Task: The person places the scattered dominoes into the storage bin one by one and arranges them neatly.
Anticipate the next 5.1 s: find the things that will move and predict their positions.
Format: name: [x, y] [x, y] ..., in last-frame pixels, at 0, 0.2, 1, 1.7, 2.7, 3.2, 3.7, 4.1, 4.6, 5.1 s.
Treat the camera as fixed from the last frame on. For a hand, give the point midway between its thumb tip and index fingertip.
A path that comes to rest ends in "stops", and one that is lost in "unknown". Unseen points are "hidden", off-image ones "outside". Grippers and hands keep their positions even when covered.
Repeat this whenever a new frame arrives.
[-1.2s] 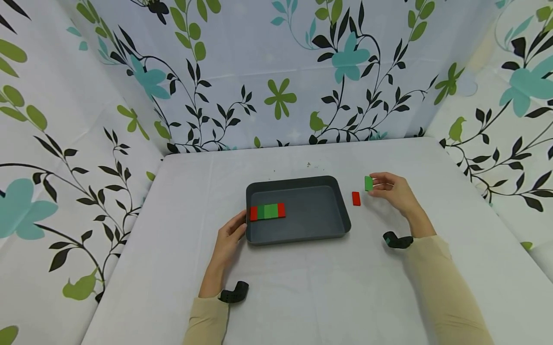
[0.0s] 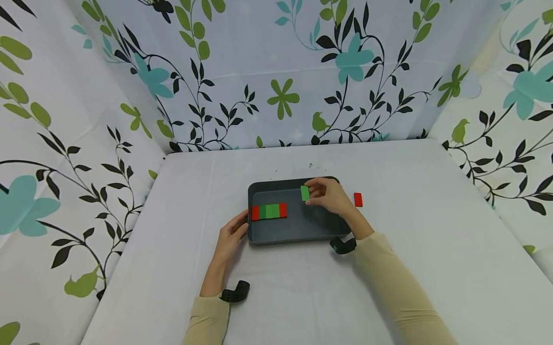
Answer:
green domino: [305, 193] [299, 199] [291, 209] stops
red domino: [359, 199] [359, 199] [359, 199] [359, 199] [359, 199] [359, 199] [357, 199] [360, 195] [360, 189] [344, 185]
right hand: [301, 194] [295, 199] [286, 209] [286, 208] [356, 187] [355, 196] [354, 200] [356, 196] [356, 189] [340, 184]

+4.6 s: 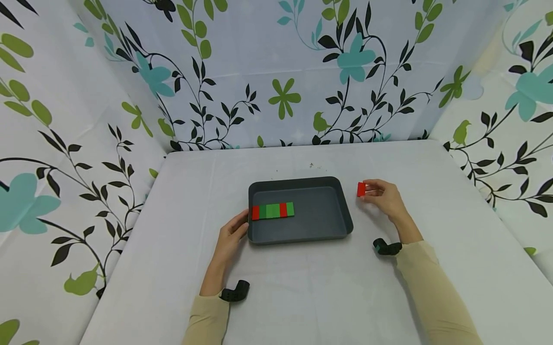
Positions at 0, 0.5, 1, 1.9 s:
red domino: [361, 190] [345, 185] [317, 192] [297, 206]
right hand: [357, 190] [341, 184] [312, 193] [294, 207]

